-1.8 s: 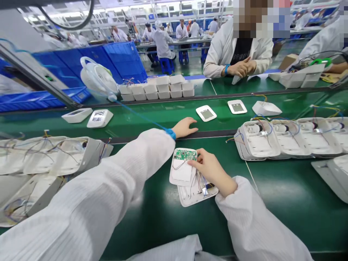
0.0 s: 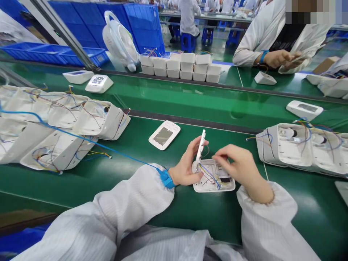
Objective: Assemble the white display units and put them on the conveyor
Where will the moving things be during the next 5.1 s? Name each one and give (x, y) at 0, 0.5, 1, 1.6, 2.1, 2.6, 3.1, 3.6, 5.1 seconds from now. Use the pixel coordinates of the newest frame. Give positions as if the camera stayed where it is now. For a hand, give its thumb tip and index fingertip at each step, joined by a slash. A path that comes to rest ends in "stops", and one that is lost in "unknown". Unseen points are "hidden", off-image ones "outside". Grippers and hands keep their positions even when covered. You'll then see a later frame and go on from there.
white display front panel with circuit board: (201, 148) (199, 151) (199, 148) (203, 150) (204, 150) (205, 151) (207, 155) (215, 168) (210, 163)
white base housing with wires: (214, 176) (214, 176) (214, 176) (214, 176) (214, 176) (214, 176) (214, 176) (219, 182) (210, 151)
left hand: (205, 176)/(204, 140) (200, 172)/(204, 141) (197, 169)/(205, 142) (200, 171)/(208, 143) (203, 171)/(209, 141) (204, 173)/(210, 143) (209, 180)/(209, 141) (213, 189)/(220, 154) (206, 156)/(209, 152)
right hand: (216, 156)/(216, 157) (208, 159)/(209, 161) (206, 157)/(206, 159) (208, 157)/(205, 158) (208, 156)/(207, 159) (212, 173)/(211, 177) (214, 165)/(210, 170) (218, 165)/(213, 162) (216, 150)/(215, 139)

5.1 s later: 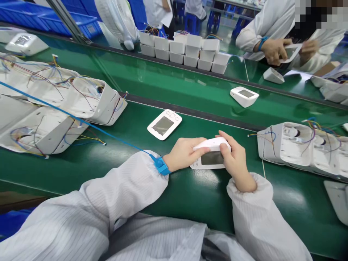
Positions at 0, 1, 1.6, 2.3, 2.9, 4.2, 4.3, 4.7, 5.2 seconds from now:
white display front panel with circuit board: (211, 157) (210, 153) (208, 138) (208, 141) (237, 88) stops
white base housing with wires: (212, 145) (213, 139) (214, 127) (213, 131) (237, 94) stops
white display front panel with circuit board: (164, 124) (164, 124) (164, 124) (164, 124) (183, 117) (196, 144) (197, 143) (195, 141) (193, 139)
white base housing with wires: (338, 199) (338, 199) (338, 199) (338, 199) (338, 199) (338, 199) (338, 199) outside outside
left hand: (209, 149)/(212, 145) (205, 142)/(209, 140) (204, 142)/(197, 120) (206, 146)/(202, 122) (190, 124)/(189, 113) unknown
right hand: (219, 144)/(218, 133) (215, 142)/(218, 135) (213, 147)/(217, 136) (220, 141)/(221, 132) (231, 118)/(235, 115) (200, 148)/(196, 146) (205, 153)/(201, 148) (346, 208)/outside outside

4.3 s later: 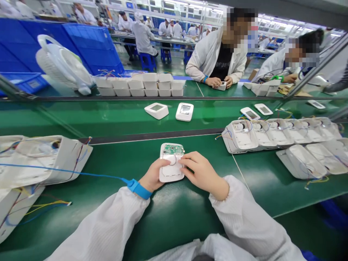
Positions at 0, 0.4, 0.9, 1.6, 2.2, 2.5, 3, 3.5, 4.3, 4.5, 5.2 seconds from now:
white display front panel with circuit board: (172, 162) (174, 160) (172, 159) (165, 168) (168, 169) (166, 170) (166, 170) (167, 171) (173, 171) (173, 171) (173, 174)
white base housing with wires: (299, 161) (300, 161) (301, 162) (179, 183) stops
left hand: (172, 162)/(180, 157) (172, 155)/(179, 150) (169, 152)/(176, 146) (172, 175)/(179, 159) (174, 172)/(184, 157) (173, 172)/(182, 156) (173, 176)/(183, 164) (174, 177)/(184, 165) (181, 180)/(187, 167) (181, 179)/(186, 171) (179, 182)/(188, 172)
right hand: (181, 169)/(176, 165) (290, 167)/(300, 161) (304, 173)/(308, 176) (219, 188)/(217, 191) (205, 190)/(201, 188) (185, 163)/(183, 167) (189, 159)/(189, 161) (190, 159)/(190, 161) (186, 168)/(186, 170) (185, 167)/(187, 170) (184, 169)/(182, 154)

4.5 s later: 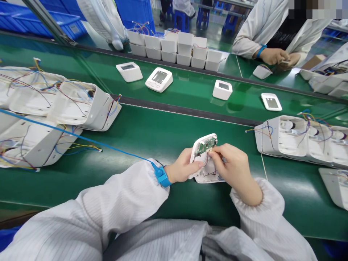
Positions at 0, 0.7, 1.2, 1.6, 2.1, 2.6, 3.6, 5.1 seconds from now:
white display front panel with circuit board: (203, 153) (203, 157) (212, 149) (206, 141) (198, 141) (200, 144) (207, 147) (209, 151)
left hand: (206, 163)/(210, 157) (204, 166)/(212, 158) (186, 136)/(200, 126) (209, 160)/(209, 132) (201, 161)/(203, 132) (201, 165)/(208, 137) (207, 167)/(213, 138) (212, 172)/(213, 135)
right hand: (211, 152)/(211, 155) (210, 154)/(213, 137) (219, 153)/(220, 154) (225, 146)/(225, 140) (209, 154)/(206, 156) (206, 151)/(205, 154) (207, 149)/(210, 154) (213, 153)/(211, 157)

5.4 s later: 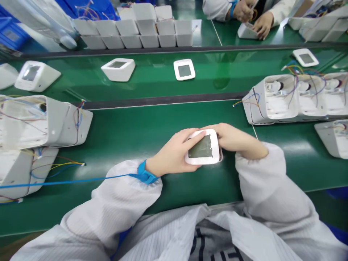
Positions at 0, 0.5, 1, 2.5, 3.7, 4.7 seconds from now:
white display front panel with circuit board: (202, 147) (233, 147) (221, 143) (189, 117) (199, 93) (163, 49)
white base housing with wires: (209, 156) (210, 157) (199, 134) (191, 106) (204, 99) (130, 76)
white display front panel with circuit board: (184, 70) (184, 70) (184, 70) (184, 70) (184, 70) (113, 70)
left hand: (199, 164)/(208, 133) (206, 173)/(208, 135) (193, 143)/(193, 127) (163, 119)/(171, 114) (191, 138)/(191, 125) (129, 78)/(113, 76)
right hand: (206, 140)/(199, 142) (193, 129)/(191, 123) (196, 127)/(197, 119) (187, 138)/(186, 130) (218, 100)/(211, 104) (200, 115)/(196, 116)

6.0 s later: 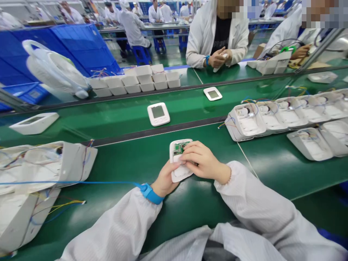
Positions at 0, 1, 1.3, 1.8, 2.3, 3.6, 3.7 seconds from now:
white display front panel with circuit board: (182, 159) (183, 160) (176, 161) (172, 158) (181, 161) stops
white base housing with wires: (310, 144) (283, 162) (218, 169) (201, 169) stops
left hand: (181, 162)/(186, 151) (181, 158)/(186, 148) (177, 160)/(186, 149) (178, 160)/(187, 150) (185, 172)/(186, 158) (185, 174)/(186, 161) (185, 173)/(187, 161)
right hand: (185, 162)/(179, 162) (251, 162)/(252, 152) (197, 179)/(191, 165) (195, 152)/(199, 158) (186, 164)/(190, 166) (188, 159)/(191, 163) (188, 159)/(191, 162)

